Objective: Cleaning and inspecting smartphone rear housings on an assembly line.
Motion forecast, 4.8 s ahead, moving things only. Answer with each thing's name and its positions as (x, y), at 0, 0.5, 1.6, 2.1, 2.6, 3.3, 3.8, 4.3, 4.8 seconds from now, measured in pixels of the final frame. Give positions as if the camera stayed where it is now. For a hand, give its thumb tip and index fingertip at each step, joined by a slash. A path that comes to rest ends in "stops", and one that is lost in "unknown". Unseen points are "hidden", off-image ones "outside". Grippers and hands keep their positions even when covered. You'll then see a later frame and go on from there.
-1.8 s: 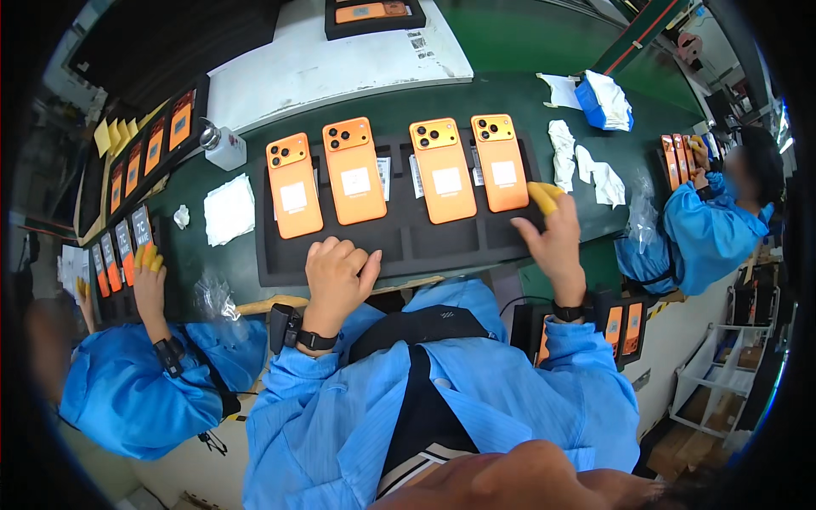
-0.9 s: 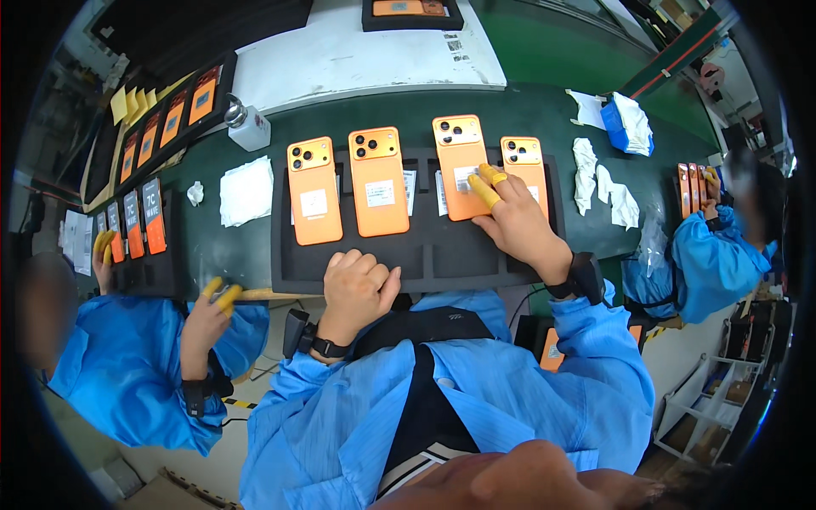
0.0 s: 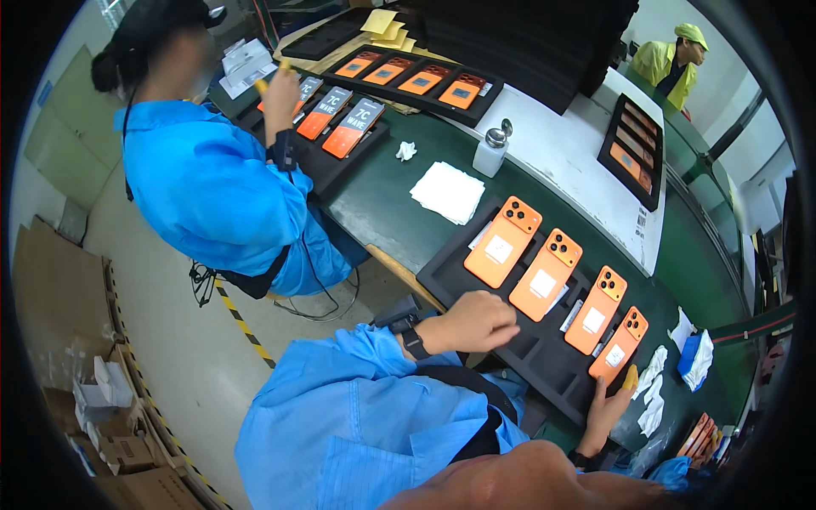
left hand: (514, 330)/(496, 329) (445, 170)/(379, 91) (497, 318)/(505, 311) (499, 298)/(496, 295) (500, 297)/(477, 294) (499, 304)/(476, 299) (482, 294)/(461, 293) (485, 290)/(465, 291) (477, 285)/(459, 286)
right hand: (604, 381)/(631, 368) (619, 388)/(637, 376) (622, 401)/(636, 396) (619, 388)/(633, 385) (614, 381)/(626, 378) (611, 388)/(625, 383) (609, 387)/(622, 383) (614, 385)/(621, 384) (629, 383)/(637, 384)

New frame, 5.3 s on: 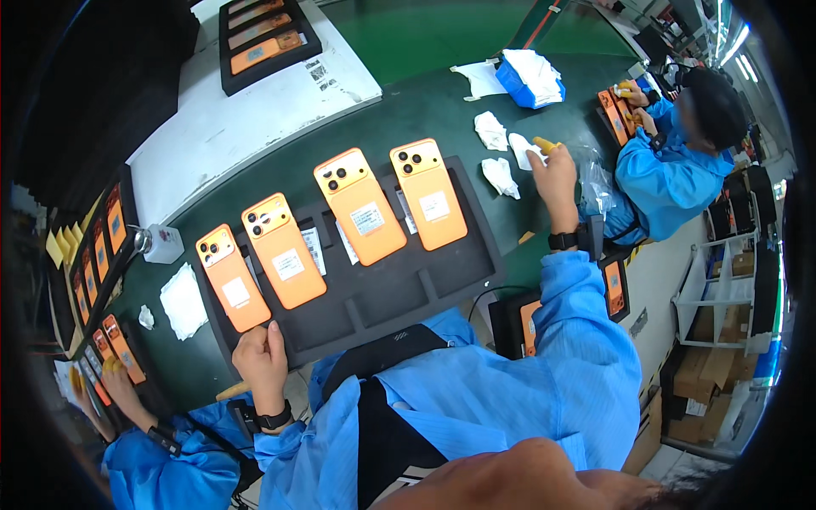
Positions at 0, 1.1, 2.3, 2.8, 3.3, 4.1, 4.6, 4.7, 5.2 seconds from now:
white wipe: (541, 156) (545, 163) (437, 225) (360, 267) (367, 281) (382, 271) (376, 292) (363, 293) (372, 292)
left hand: (272, 324)/(268, 347) (267, 323)/(264, 347) (397, 268)/(371, 218) (359, 266)/(350, 235) (337, 277)/(351, 245) (342, 281)/(365, 255) (335, 270)/(376, 263) (328, 270)/(369, 259) (360, 297)/(359, 258)
right hand: (530, 153)/(540, 146) (559, 166)/(573, 166) (455, 204)/(442, 199) (381, 241)/(374, 227) (390, 239)/(378, 234) (425, 218)/(414, 197) (405, 269)/(390, 257) (391, 311)/(373, 303) (402, 272)/(398, 260)

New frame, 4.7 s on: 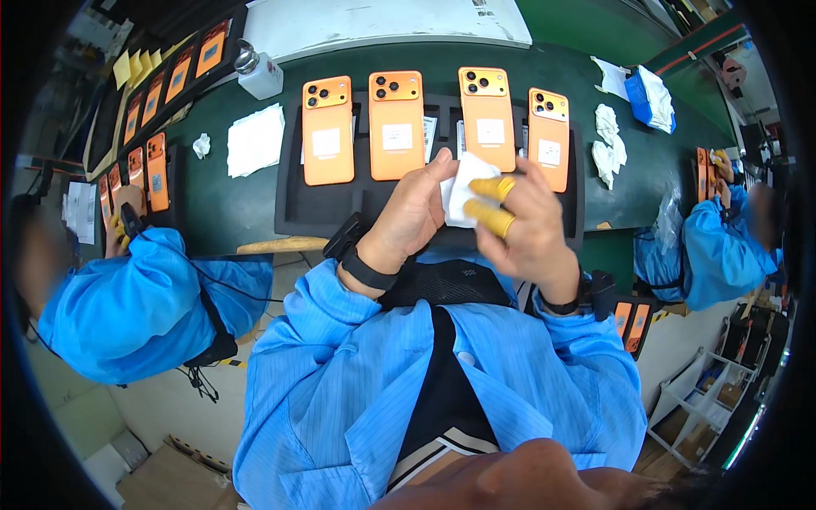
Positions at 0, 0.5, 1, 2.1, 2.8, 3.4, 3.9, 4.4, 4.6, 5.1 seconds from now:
white wipe: (467, 190) (470, 196) (461, 198) (641, 178) stops
crumpled white wipe: (607, 121) (607, 121) (607, 121) (609, 121) (539, 159) (502, 197) (519, 186) (678, 185) (634, 172) hidden
left hand: (443, 154)/(481, 165) (462, 193)/(472, 160) (459, 197)/(470, 170) (436, 188)/(446, 184) (511, 184)/(537, 146) (471, 161)/(489, 158) (489, 183)/(505, 165) (484, 215)/(482, 220) (464, 205)/(472, 197) (460, 208)/(478, 190)
right hand: (489, 217)/(480, 198) (511, 188)/(511, 176) (487, 184)/(490, 159) (613, 121)/(614, 120) (553, 146)/(534, 134) (529, 168)/(498, 168) (528, 177)/(514, 169) (660, 182)/(665, 174) (628, 181)/(643, 170) (612, 158)/(614, 151)

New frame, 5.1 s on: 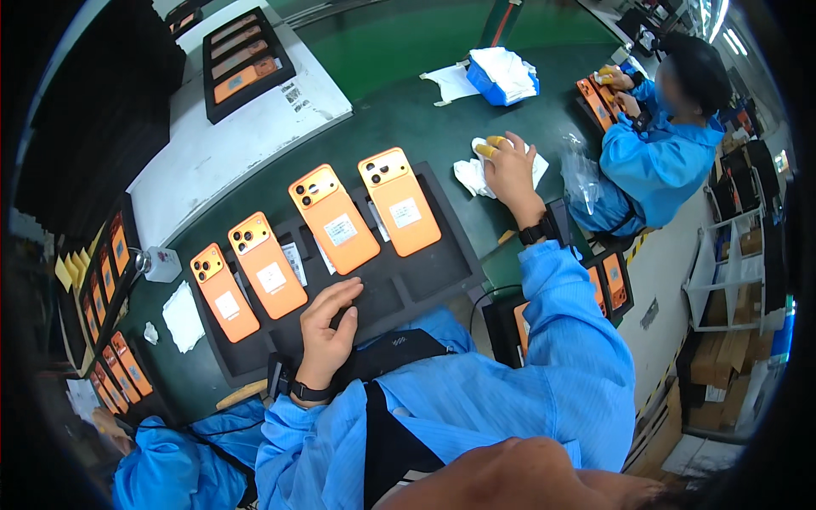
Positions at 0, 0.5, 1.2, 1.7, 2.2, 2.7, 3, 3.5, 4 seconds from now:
crumpled white wipe: (483, 148) (486, 164) (359, 272) (356, 276) (533, 148) (519, 163) stops
crumpled white wipe: (471, 177) (471, 177) (471, 177) (471, 177) (471, 177) (466, 173) (465, 192) (376, 279) (371, 284)
left hand: (351, 308)/(357, 286) (352, 305)/(358, 290) (334, 273)/(340, 267) (313, 284)/(321, 267) (352, 293)/(362, 285) (354, 299)/(361, 290) (356, 297)/(361, 285) (366, 284)/(360, 255) (356, 290)/(347, 255)
right hand: (489, 160)/(489, 152) (495, 154)/(483, 152) (377, 256)/(364, 253) (373, 280)/(363, 264) (539, 153)/(536, 143) (468, 181)/(477, 169) (476, 177)/(467, 173) (397, 247)/(380, 240) (395, 246)/(383, 236)

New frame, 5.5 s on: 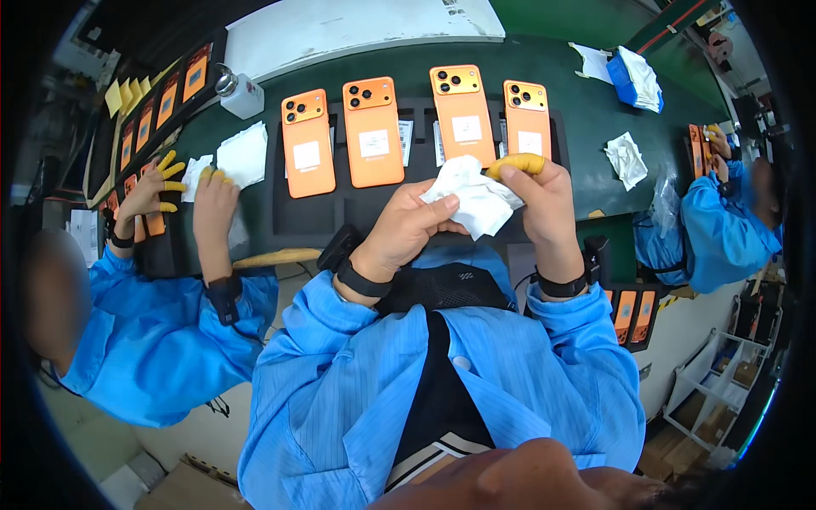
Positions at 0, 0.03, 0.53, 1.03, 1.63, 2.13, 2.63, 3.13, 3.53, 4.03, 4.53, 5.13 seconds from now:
crumpled white wipe: (473, 198) (473, 198) (481, 200) (482, 191) (481, 184) (469, 185) (450, 193) (393, 159) (360, 156) (346, 141) (344, 154) (328, 159)
left hand: (452, 193)/(470, 183) (451, 195)/(469, 186) (443, 184)/(472, 194) (454, 188)/(468, 171) (445, 180)/(447, 141) (453, 199)/(458, 167) (447, 186)/(450, 179) (407, 183)/(407, 156) (353, 167)/(350, 154) (269, 135)/(257, 117) (248, 102)/(203, 104) (269, 83)/(229, 80)
right hand: (503, 169)/(493, 163) (506, 166)/(495, 163) (508, 167)/(491, 167) (512, 170)/(496, 162) (523, 169)/(504, 151) (484, 197)/(491, 157) (488, 183)/(490, 167) (425, 156)/(424, 133) (369, 164)/(375, 154) (356, 152)/(353, 141) (369, 172)/(370, 165) (370, 161)/(362, 149)

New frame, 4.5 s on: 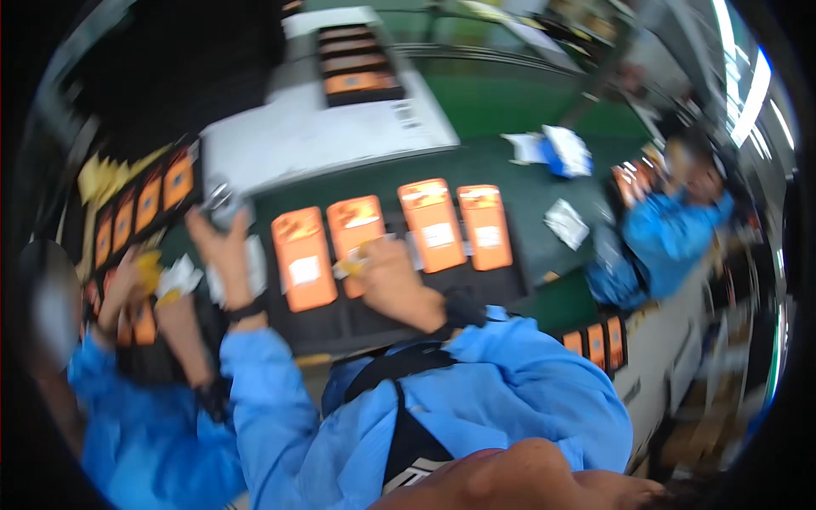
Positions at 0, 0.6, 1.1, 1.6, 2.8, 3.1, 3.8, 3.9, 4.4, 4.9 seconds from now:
crumpled white wipe: (343, 268) (352, 269) (354, 268) (256, 175) (332, 178) (352, 179) (480, 189) (487, 201) (477, 220) (485, 201)
solvent pump bottle: (228, 207) (239, 195) (239, 193) (235, 196) (238, 204) stops
left hand: (236, 212)/(193, 209) (257, 196)/(218, 188) (250, 186)/(229, 179) (239, 186)/(217, 180) (173, 218)/(174, 205) (175, 210)/(189, 202) (496, 313)/(501, 274) (497, 319)/(494, 280) (501, 323)/(496, 285) (499, 325)/(494, 288)
right hand: (360, 281)/(359, 275) (362, 272)/(354, 262) (364, 274)/(362, 262) (261, 185)/(258, 171) (234, 195)/(232, 191) (365, 184)/(366, 179) (489, 194)/(488, 191) (494, 206)/(495, 205) (488, 229)/(481, 220) (496, 212)/(491, 202)

